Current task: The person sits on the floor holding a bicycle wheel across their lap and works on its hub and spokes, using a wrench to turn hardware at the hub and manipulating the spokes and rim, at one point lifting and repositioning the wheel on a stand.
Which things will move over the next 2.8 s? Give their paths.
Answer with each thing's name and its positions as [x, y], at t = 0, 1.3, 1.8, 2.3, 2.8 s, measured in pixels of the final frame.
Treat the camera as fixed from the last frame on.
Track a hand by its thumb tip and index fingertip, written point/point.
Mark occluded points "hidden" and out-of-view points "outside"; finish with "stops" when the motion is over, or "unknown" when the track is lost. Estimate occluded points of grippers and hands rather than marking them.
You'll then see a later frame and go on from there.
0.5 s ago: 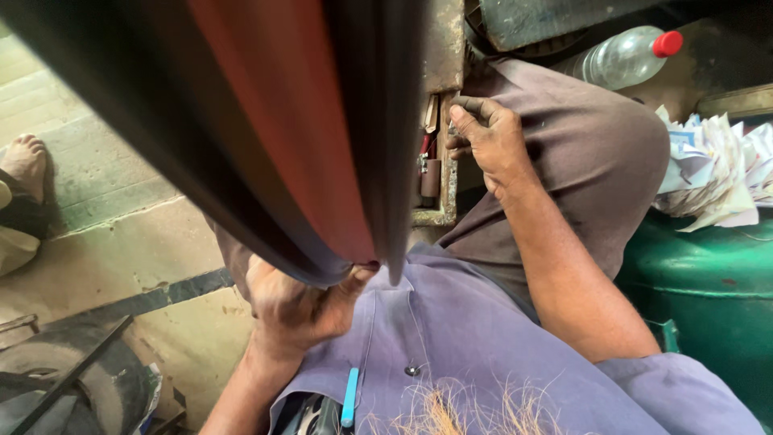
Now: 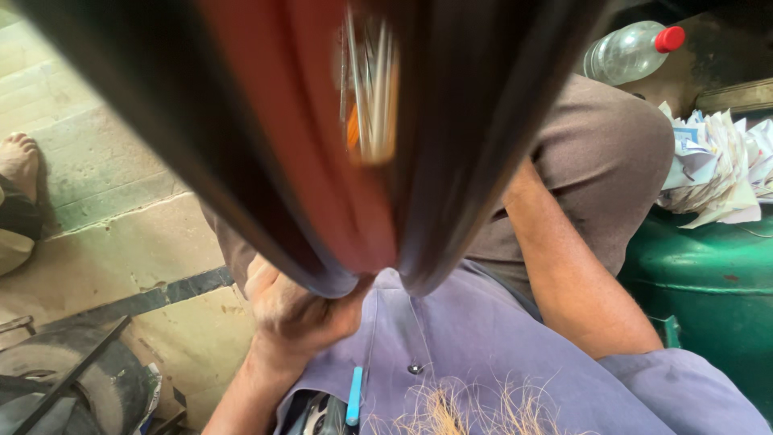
bicycle wheel with red rim strip: [332, 127] [254, 116] [317, 88] outside hidden
left hand: [375, 253]/[360, 251] [351, 242]/[328, 195] [365, 220]/[372, 202] [396, 179]/[391, 161] unknown
right hand: [465, 104]/[455, 98] [418, 64]/[433, 35] [379, 163]/[381, 152] [374, 158]/[361, 143] outside

